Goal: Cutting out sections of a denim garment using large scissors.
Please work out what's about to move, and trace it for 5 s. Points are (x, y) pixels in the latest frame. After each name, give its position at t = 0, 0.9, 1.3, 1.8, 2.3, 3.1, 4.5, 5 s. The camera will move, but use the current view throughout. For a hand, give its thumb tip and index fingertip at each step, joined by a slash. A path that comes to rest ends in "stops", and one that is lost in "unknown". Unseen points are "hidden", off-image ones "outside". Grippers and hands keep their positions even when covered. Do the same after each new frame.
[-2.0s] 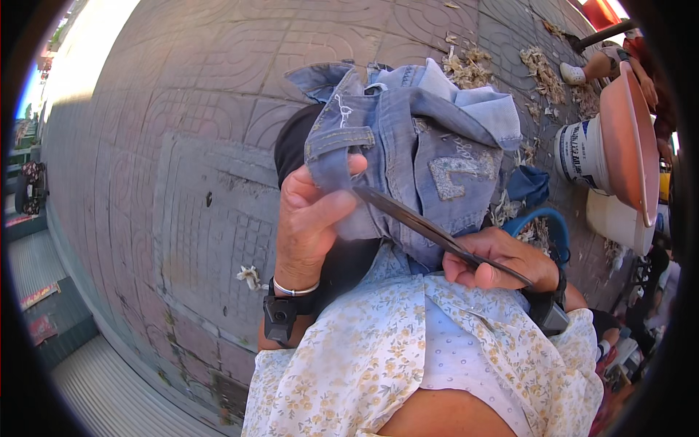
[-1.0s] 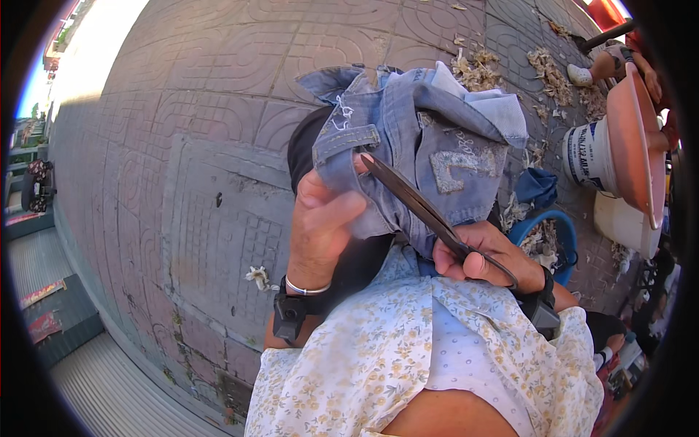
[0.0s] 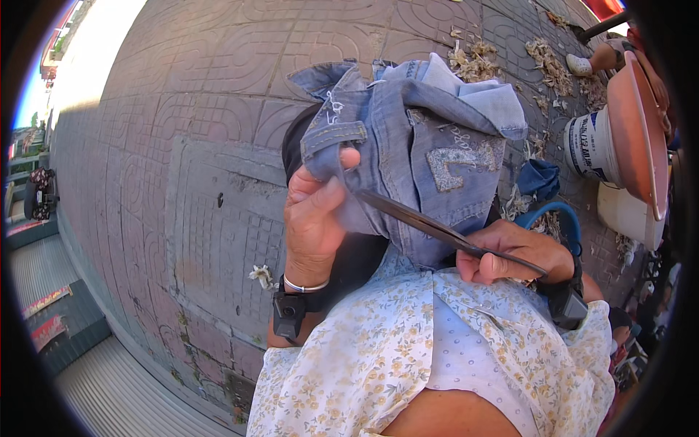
large black scissors: (450, 235) (452, 236) (451, 237) (451, 235) (511, 125) (419, 97) (464, 244) (463, 243)
blue denim garment: (410, 153) (410, 153) (411, 153) (411, 151) (402, 145) (398, 131) (407, 154) (406, 153)
right hand: (490, 265)/(473, 282) (489, 261)/(474, 277) (492, 256)/(472, 281) (487, 258)/(472, 278) (441, 199)/(453, 178) (404, 163)/(415, 132) (531, 276)/(476, 273) (516, 275)/(486, 276)

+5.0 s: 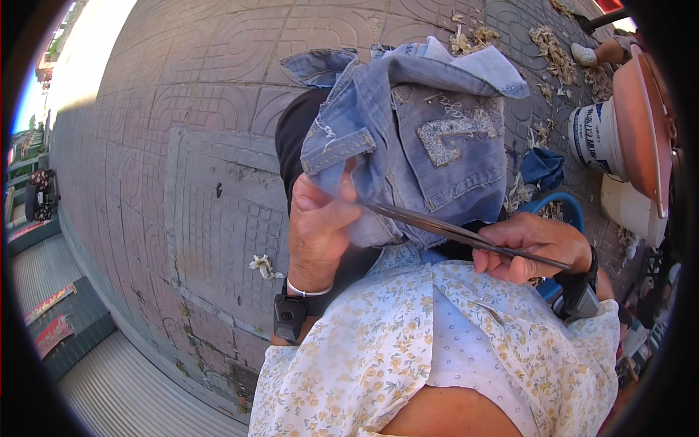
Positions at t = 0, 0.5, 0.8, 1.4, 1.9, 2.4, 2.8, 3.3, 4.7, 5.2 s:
large black scissors: (466, 237) (490, 231) (493, 228) (510, 166) (435, 154) (468, 134) (424, 165) (434, 152) (484, 137) (474, 131)
blue denim garment: (406, 142) (410, 138) (409, 139) (397, 149) (410, 130) (398, 126) (401, 120) (395, 120) (433, 103) (426, 100)
left hand: (349, 213)/(331, 177) (364, 215)/(347, 171) (362, 216)/(352, 171) (336, 179)/(327, 146) (336, 106)/(336, 80) (330, 136)/(318, 86) (362, 135)/(334, 81) (344, 151)/(317, 89) (380, 212)/(382, 204) (390, 219)/(394, 215)
right hand: (521, 275)/(489, 271) (512, 271)/(529, 249) (514, 273)/(539, 241) (507, 226)/(513, 226) (420, 224)/(436, 207) (423, 190)/(438, 181) (396, 219)/(412, 203) (398, 214)/(413, 182) (415, 214)/(433, 174) (421, 211)/(438, 167)

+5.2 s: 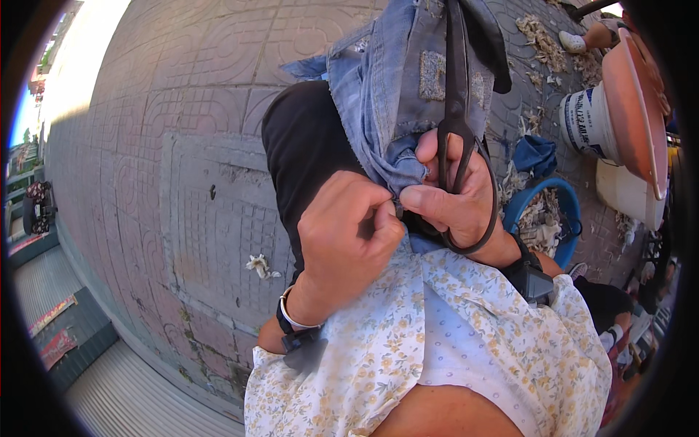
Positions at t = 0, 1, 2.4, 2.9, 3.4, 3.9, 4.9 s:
large black scissors: (457, 115) (478, 129) (494, 208) (487, 209) (540, 155) (475, 102) (484, 118)
blue denim garment: (406, 87) (406, 85) (435, 78) (433, 79) (432, 79) (426, 81) (417, 99)
left hand: (378, 207)/(381, 202) (411, 176)/(412, 173) (426, 132)/(425, 127) (428, 132)/(428, 135) (426, 160)/(430, 154) (413, 168)/(422, 162) (406, 210)/(391, 206)
right hand: (407, 197)/(422, 152) (478, 178)/(454, 170) (534, 264)/(494, 253) (490, 258)/(499, 246) (492, 214)/(509, 190) (451, 156)/(460, 131) (455, 175)/(462, 149)

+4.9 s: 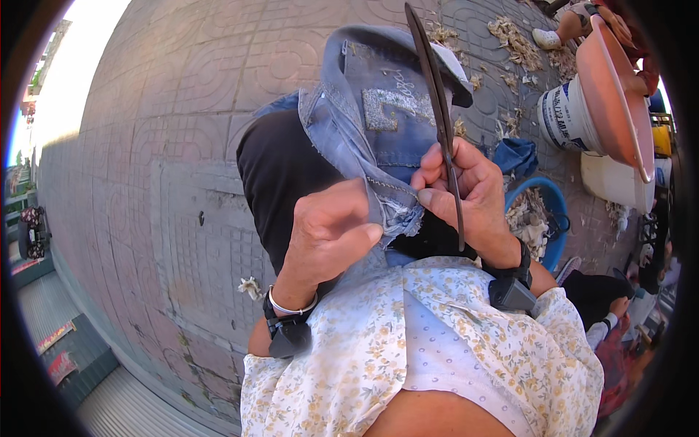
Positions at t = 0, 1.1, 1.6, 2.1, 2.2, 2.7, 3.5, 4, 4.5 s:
large black scissors: (444, 129) (428, 132) (429, 138) (441, 123) (411, 130) (417, 136) (426, 118) (437, 107) (449, 242)
blue denim garment: (377, 118) (378, 119) (379, 122) (381, 130) (376, 131) (378, 138) (384, 136) (389, 142) (391, 135)
left hand: (373, 225)/(359, 223) (413, 203)/(360, 193) (381, 189)/(366, 195) (381, 217)/(367, 223) (385, 218)/(370, 225) (389, 214)/(369, 217) (396, 209)/(379, 214) (377, 195)/(365, 194) (369, 177)/(357, 177)
right hand: (420, 188)/(425, 161) (409, 193)/(418, 167) (413, 198)/(419, 171) (419, 189)/(431, 158) (408, 188)/(421, 155) (414, 183)/(422, 151) (410, 182)/(423, 145) (411, 169)/(429, 131) (480, 275)/(460, 258)

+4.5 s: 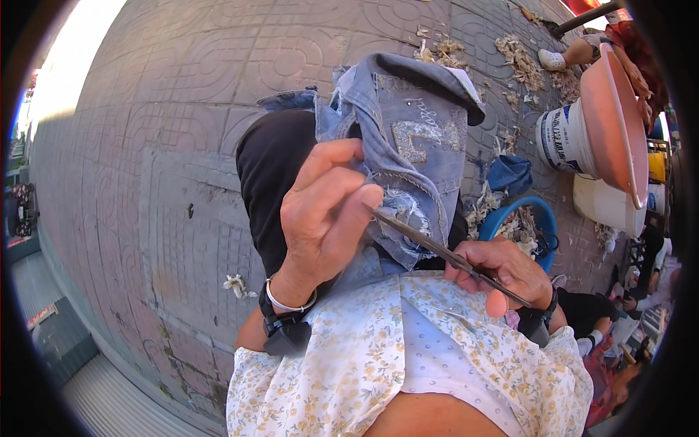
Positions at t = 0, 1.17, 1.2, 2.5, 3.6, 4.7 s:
large black scissors: (448, 257) (448, 232) (448, 232) (454, 148) (475, 137) (453, 146)
blue denim garment: (402, 147) (400, 143) (400, 143) (398, 150) (406, 154) (398, 169)
left hand: (376, 189)/(363, 187) (376, 189)/(360, 186) (376, 189)/(361, 187) (391, 209)/(376, 207) (361, 185)/(361, 176) (395, 255)/(396, 240)
right hand: (477, 292)/(456, 273) (487, 278)/(461, 266) (487, 277)/(460, 266) (425, 219)/(449, 181) (432, 185)/(447, 161) (417, 175)/(434, 158)

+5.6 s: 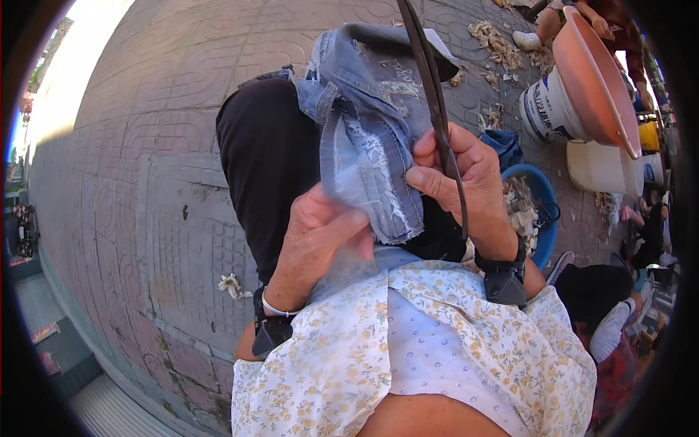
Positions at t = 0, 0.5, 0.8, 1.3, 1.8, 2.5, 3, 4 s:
large black scissors: (439, 118) (449, 104) (472, 102) (417, 163) (552, 130) (546, 126) (437, 142) (469, 113)
blue denim garment: (371, 126) (371, 116) (370, 110) (368, 115) (384, 118) (389, 117) (376, 105) (380, 107)
left hand: (364, 214)/(371, 186) (355, 197)/(360, 159) (374, 192)/(371, 157) (383, 188)/(377, 158) (387, 185)/(381, 157) (369, 168)/(371, 151) (367, 172)/(374, 150) (390, 167)/(401, 181)
right hand: (412, 171)/(423, 148) (412, 146)/(423, 123) (427, 134)/(441, 113) (412, 212)/(425, 177) (505, 157)/(522, 139) (513, 138)/(521, 131) (421, 197)/(436, 175) (432, 176)/(434, 155)

